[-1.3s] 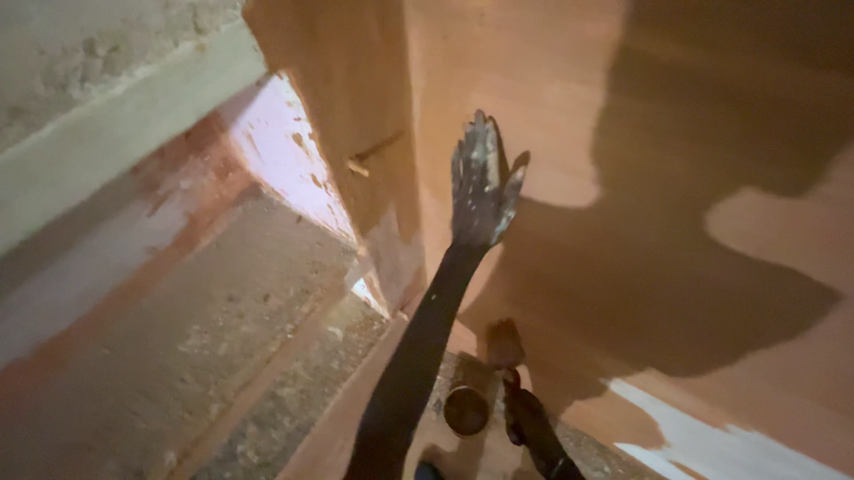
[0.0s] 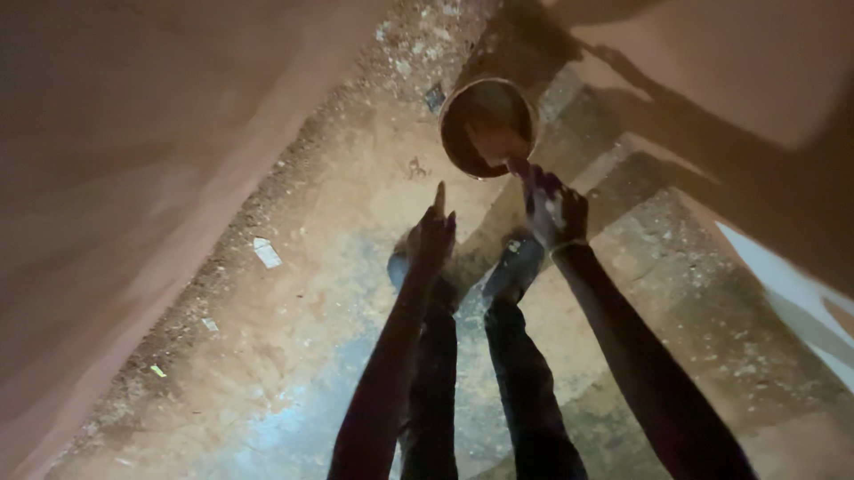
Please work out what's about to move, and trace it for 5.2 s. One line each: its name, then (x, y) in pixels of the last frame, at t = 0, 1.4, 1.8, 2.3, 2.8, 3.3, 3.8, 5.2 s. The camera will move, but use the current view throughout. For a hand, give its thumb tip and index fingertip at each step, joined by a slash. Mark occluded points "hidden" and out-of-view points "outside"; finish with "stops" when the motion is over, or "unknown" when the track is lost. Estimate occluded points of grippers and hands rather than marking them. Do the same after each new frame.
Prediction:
paintbrush with red handle: (510, 156) (542, 183) (572, 167) (559, 183) (607, 183) (750, 118) hidden hidden
left hand: (461, 206)/(450, 203) (450, 203)/(461, 170) (452, 206)/(461, 177) (452, 203)/(461, 171) (456, 220)/(451, 181) (464, 180)/(437, 34) unknown
right hand: (527, 180)/(532, 166) (570, 228)/(568, 209) (591, 204)/(574, 189) (572, 226)/(575, 194) (617, 235)/(619, 214) (729, 235)/(687, 207) unknown

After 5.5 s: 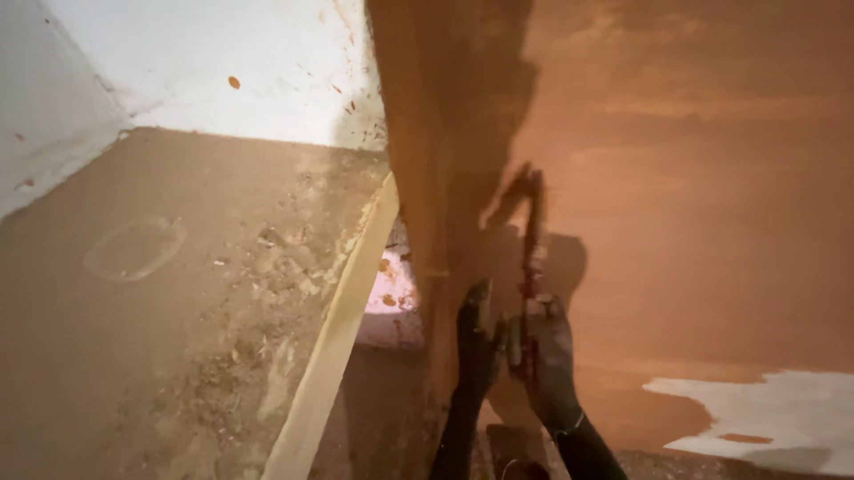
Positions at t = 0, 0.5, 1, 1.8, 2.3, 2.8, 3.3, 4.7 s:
paintbrush with red handle: (532, 253) (483, 239) (491, 213) (483, 191) (540, 196) (523, 199) (477, 258) (621, 248)
left hand: (502, 316)/(485, 288) (499, 296)/(482, 269) (504, 286)/(486, 259) (509, 256)/(490, 230) (512, 266)/(495, 242) (509, 282)/(495, 257) (517, 300)/(502, 273) (531, 315)/(520, 289)
right hand: (533, 301)/(522, 285) (508, 286)/(496, 283) (528, 242)/(510, 256) (505, 218)/(489, 229) (543, 229)/(514, 247) (535, 254)/(501, 250) (522, 300)/(513, 290) (598, 276)/(595, 260)

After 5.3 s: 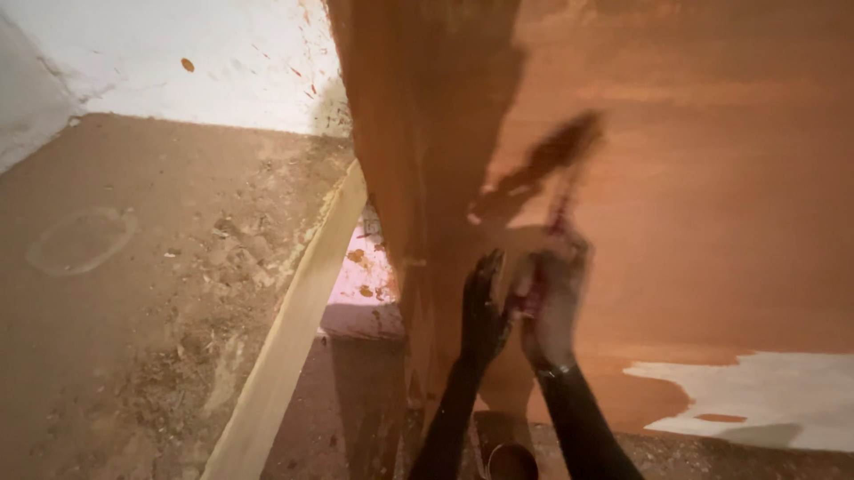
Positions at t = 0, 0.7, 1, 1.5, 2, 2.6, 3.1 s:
paintbrush with red handle: (564, 207) (472, 207) (470, 308) (417, 204) (441, 283) (445, 328) (441, 336)
left hand: (513, 294)/(503, 269) (496, 323)/(486, 300) (469, 346)/(456, 329) (464, 335)/(451, 317) (463, 372)/(445, 360) (458, 398)/(429, 384) (454, 390)/(422, 376)
right hand: (549, 254)/(556, 231) (495, 262)/(477, 242) (497, 314)/(482, 296) (457, 240)/(441, 205) (475, 302)/(459, 278) (471, 334)/(455, 318) (472, 350)/(457, 327)

